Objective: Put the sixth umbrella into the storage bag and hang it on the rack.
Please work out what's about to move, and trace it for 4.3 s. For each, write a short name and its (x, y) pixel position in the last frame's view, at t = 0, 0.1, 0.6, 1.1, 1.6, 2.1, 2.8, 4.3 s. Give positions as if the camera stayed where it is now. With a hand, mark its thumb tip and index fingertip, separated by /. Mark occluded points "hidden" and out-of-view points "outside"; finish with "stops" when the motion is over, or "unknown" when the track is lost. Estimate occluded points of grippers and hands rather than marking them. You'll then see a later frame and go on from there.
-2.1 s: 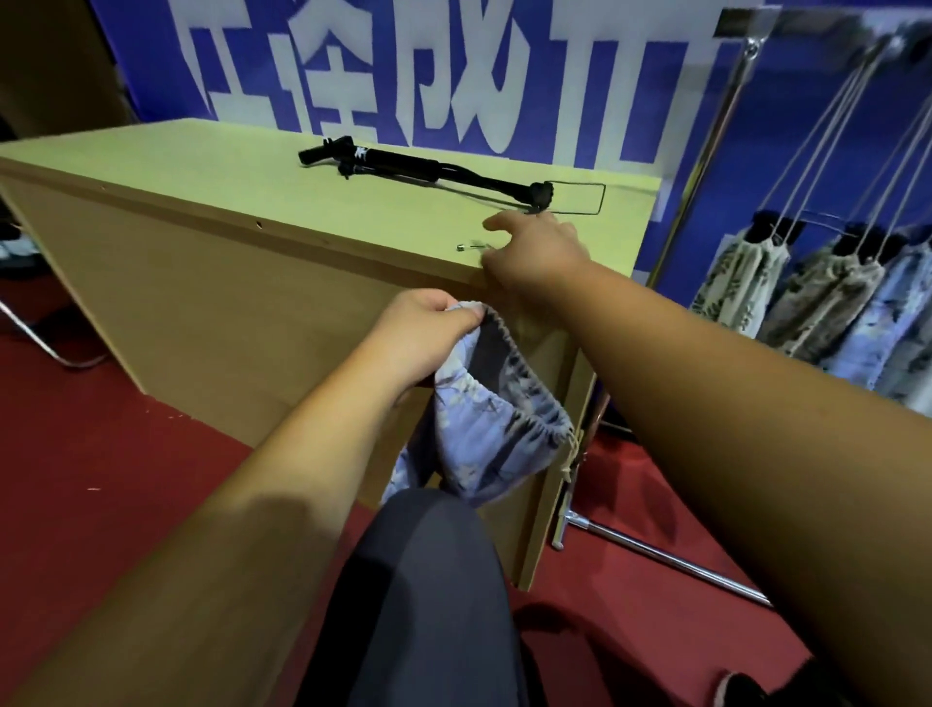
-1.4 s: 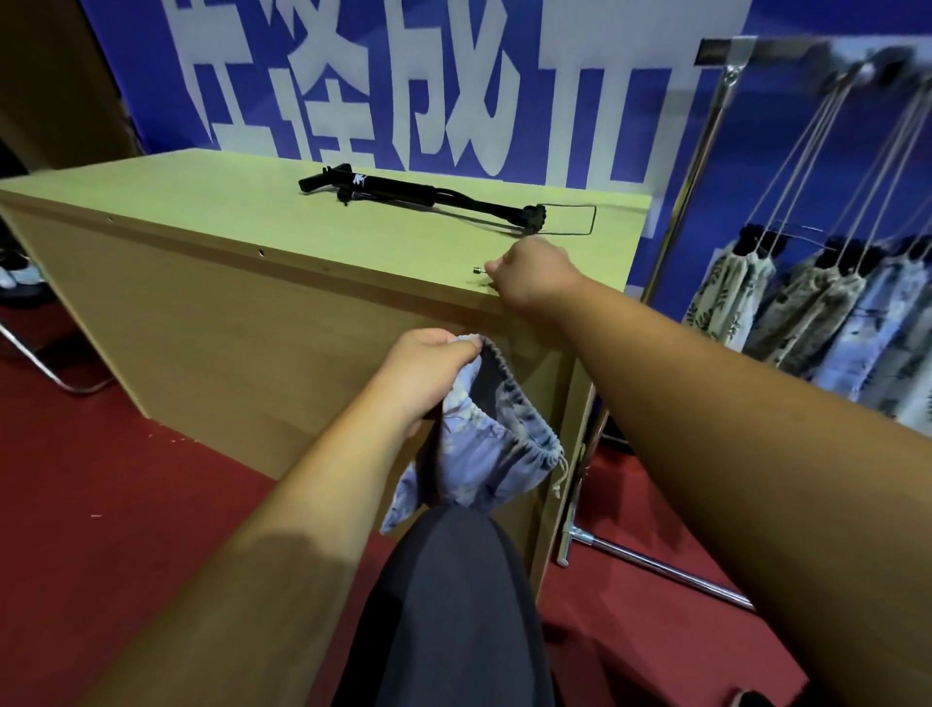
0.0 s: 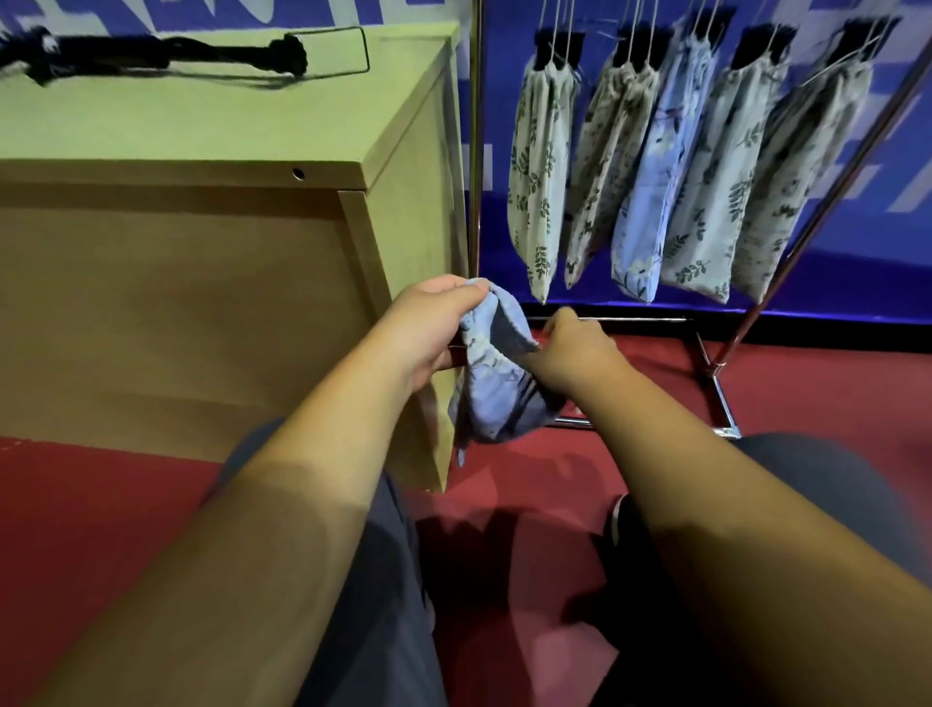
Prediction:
blue floral drawstring bag: (498, 376) (496, 376) (516, 409) (508, 494) stops
black hand air pump: (153, 52) (153, 52) (153, 52) (153, 52) (153, 52) (153, 52) (155, 61) (523, 26)
left hand: (486, 291)/(492, 299) (478, 293)/(478, 310) (446, 367)/(447, 371) (468, 368)/(460, 387) (422, 230)/(437, 245) (235, 96)/(256, 96) (186, 81)/(199, 53) outside
right hand: (518, 355)/(547, 344) (547, 374)/(558, 379) (573, 374)/(567, 379) (543, 381)/(539, 394) (476, 234)/(464, 251) (331, 111)/(334, 107) (251, 64)/(248, 37) (602, 21)/(598, 38)

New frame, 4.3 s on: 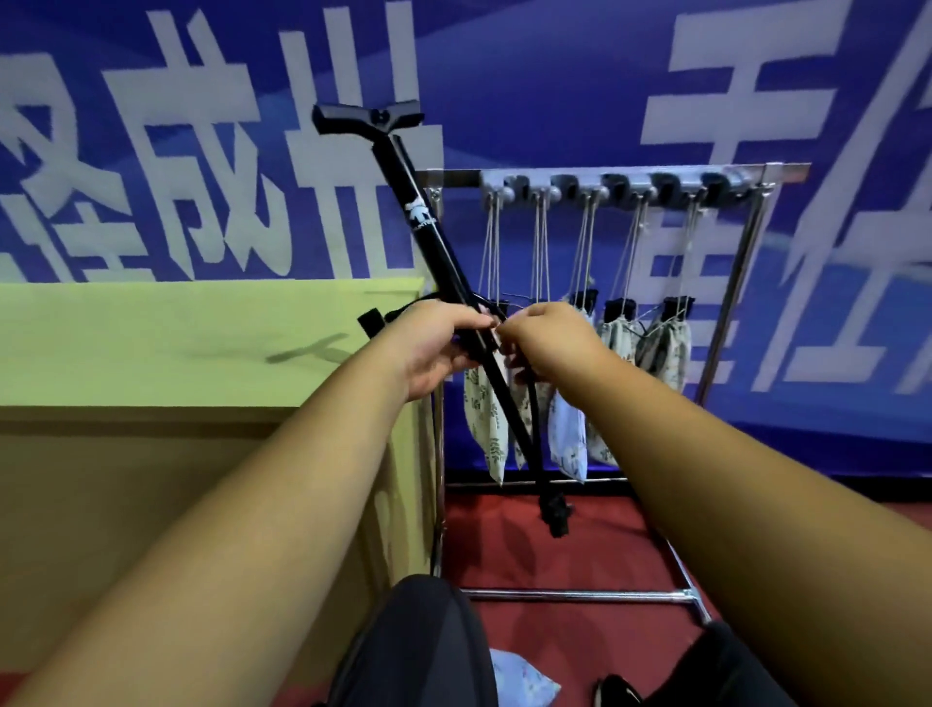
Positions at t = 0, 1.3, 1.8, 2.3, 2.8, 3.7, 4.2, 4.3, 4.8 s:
black hand air pump: (466, 313) (503, 550) (499, 572) (478, 598) (480, 604) (473, 616) (493, 614) (496, 613) (527, 609)
left hand: (486, 326)/(494, 321) (485, 415)/(492, 449) (469, 409)/(481, 449) (489, 430)/(491, 478) (518, 456)/(518, 505) (546, 505)/(541, 515) (529, 497)/(525, 511) (529, 482)/(521, 500) (496, 483)/(493, 496)
right hand: (508, 337)/(507, 345) (517, 449)/(514, 466) (508, 445)/(503, 470) (518, 434)/(511, 449) (536, 426)/(536, 441) (539, 429)/(539, 441) (524, 423)/(528, 437) (519, 437)/(517, 446) (495, 561)/(496, 549)

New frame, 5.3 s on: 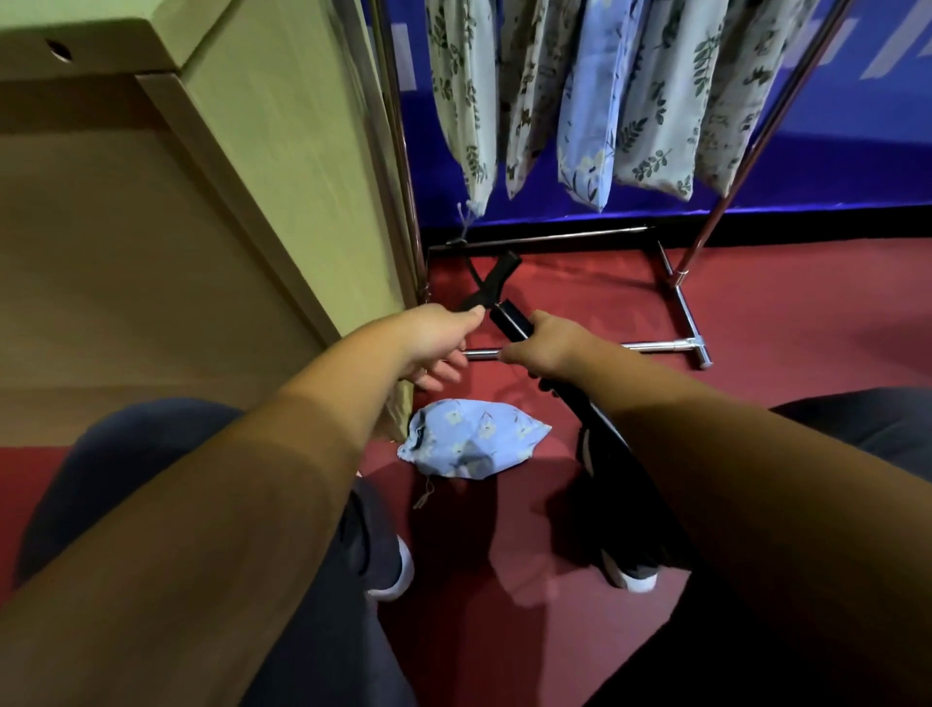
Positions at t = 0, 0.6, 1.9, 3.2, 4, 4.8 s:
blue floral drawstring bag: (472, 439) (472, 439) (479, 391) (483, 277) (439, 338) (441, 307)
black hand air pump: (561, 379) (535, 461) (547, 392) (526, 304) (591, 333) (597, 343)
left hand: (479, 307)/(466, 351) (425, 490)/(411, 494) (499, 320)/(507, 314) (499, 341)/(476, 360) (438, 254)/(429, 284) (407, 232)/(423, 263)
right hand: (503, 353)/(525, 342) (509, 428)/(513, 428) (515, 339)/(513, 337) (516, 242)/(513, 238) (525, 257)/(546, 249) (542, 302)/(551, 295)

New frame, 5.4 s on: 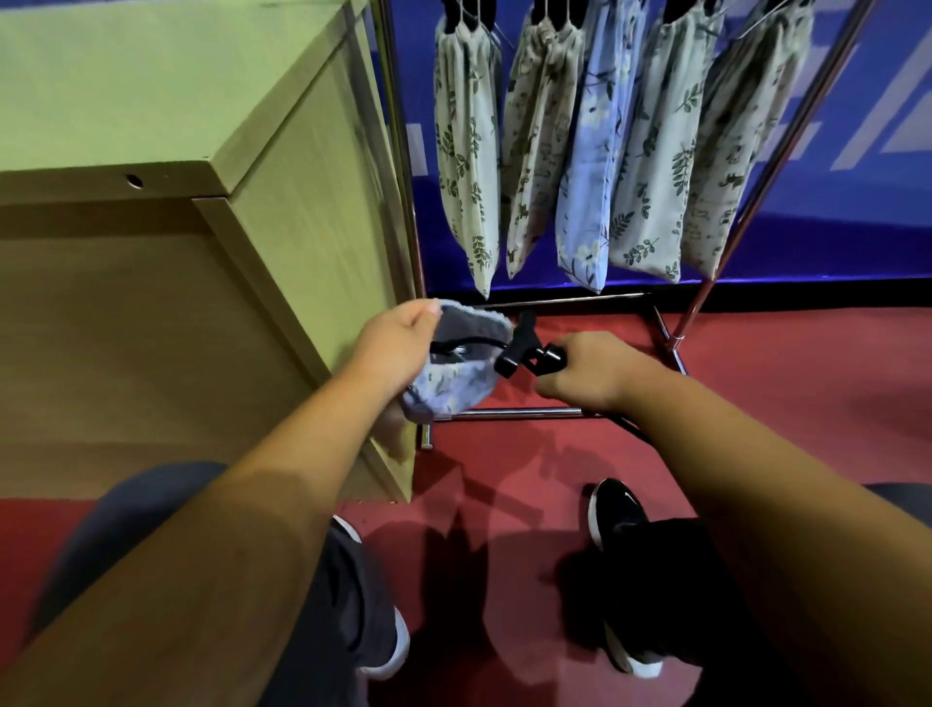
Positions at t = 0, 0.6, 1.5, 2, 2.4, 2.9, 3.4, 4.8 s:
blue floral drawstring bag: (454, 372) (426, 417) (472, 413) (444, 377) (449, 410) (452, 435) (487, 403) (508, 409)
black hand air pump: (590, 379) (580, 410) (570, 428) (524, 439) (488, 338) (499, 301) (464, 320) (468, 338)
left hand: (432, 304)/(442, 310) (458, 309)/(459, 344) (479, 372)/(488, 341) (493, 347)/(499, 353) (472, 344)/(478, 336) (498, 354)/(488, 334) (474, 360)/(460, 362) (428, 324)/(433, 324)
right hand: (537, 383)/(557, 382) (489, 426)/(508, 411) (504, 422)/(522, 424) (470, 381)/(458, 384) (478, 341)/(456, 349) (490, 356)/(475, 361) (508, 332)/(515, 359) (529, 350)/(553, 362)

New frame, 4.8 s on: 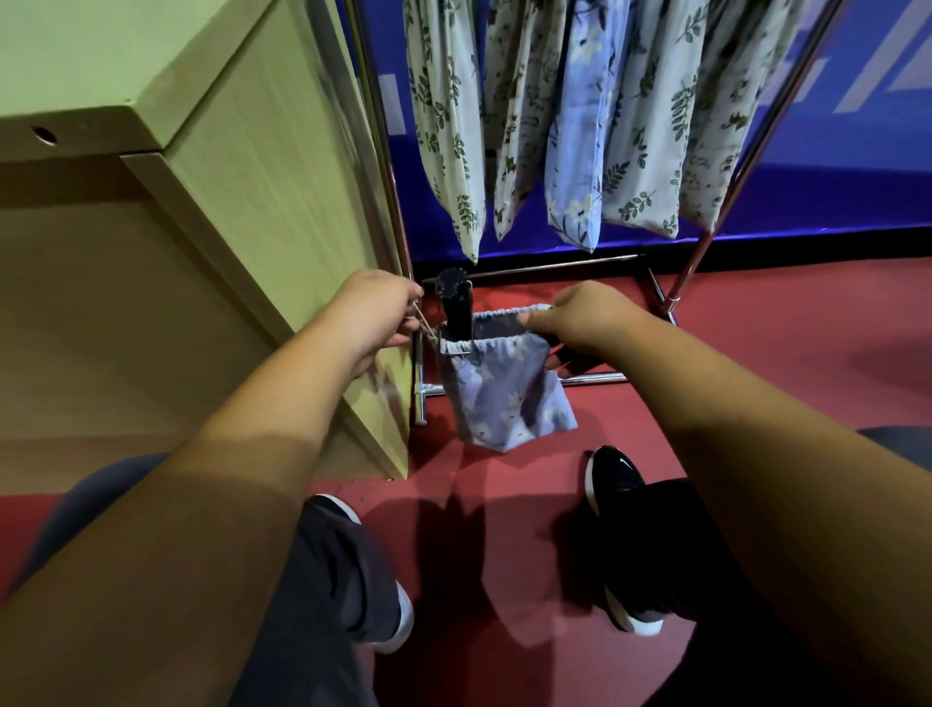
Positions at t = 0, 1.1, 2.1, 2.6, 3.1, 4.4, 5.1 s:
blue floral drawstring bag: (502, 382) (476, 391) (507, 404) (514, 408) (501, 390) (517, 395) (531, 384)
black hand air pump: (457, 309) (496, 296) (511, 306) (486, 321) (494, 327) (515, 353) (516, 348)
left hand: (413, 296)/(419, 295) (403, 199)/(466, 276) (481, 221)/(485, 303) (479, 263)/(458, 311) (459, 243)/(473, 296) (524, 318)/(496, 329) (518, 242)/(535, 299)
right hand: (523, 318)/(549, 330) (515, 346)/(514, 345) (534, 352)/(526, 351) (518, 348)/(509, 358) (554, 356)/(565, 363) (544, 313)/(545, 320) (541, 245)/(540, 253)

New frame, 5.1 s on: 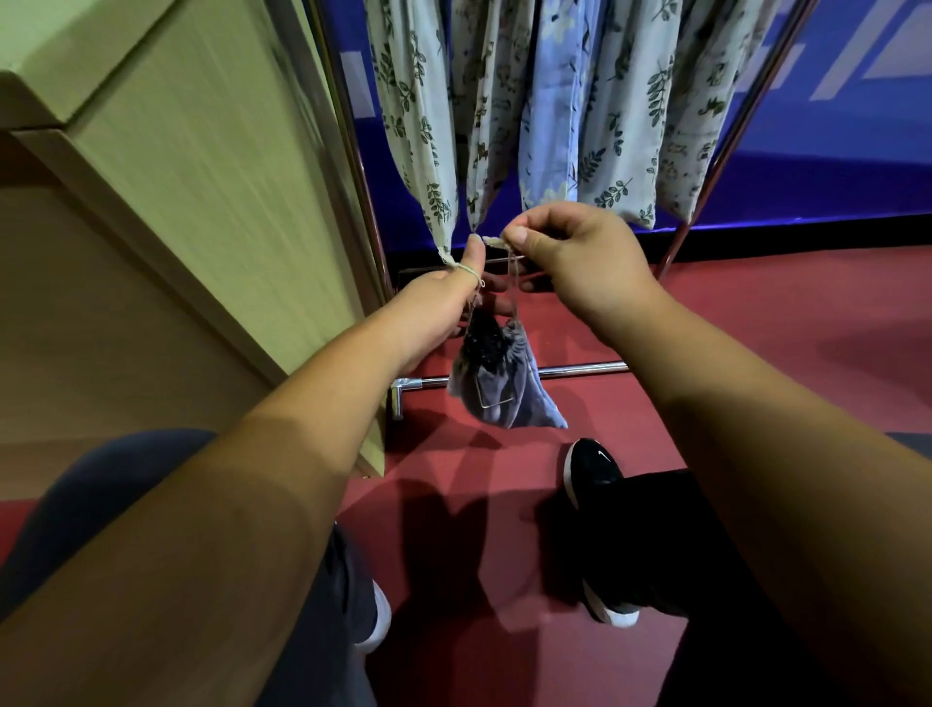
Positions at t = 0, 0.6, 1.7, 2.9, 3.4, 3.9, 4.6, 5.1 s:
blue floral drawstring bag: (502, 382) (519, 386) (473, 354) (459, 373) (473, 372) (514, 379) (535, 387) (632, 366)
black hand air pump: (486, 344) (485, 331) (434, 292) (447, 337) (454, 305) (494, 323) (532, 330) (681, 249)
left hand: (487, 233)/(507, 292) (498, 212)/(512, 292) (349, 143)/(373, 207) (432, 178)/(407, 227) (478, 188)/(459, 210) (484, 184)/(477, 215) (539, 226)/(540, 248) (712, 62)/(735, 87)
right hand: (512, 236)/(510, 244) (523, 210)/(518, 218) (533, 137)/(508, 191) (472, 207)/(466, 243) (482, 211)/(458, 214) (490, 213)/(480, 218) (560, 193)/(559, 215) (829, 1)/(818, 27)

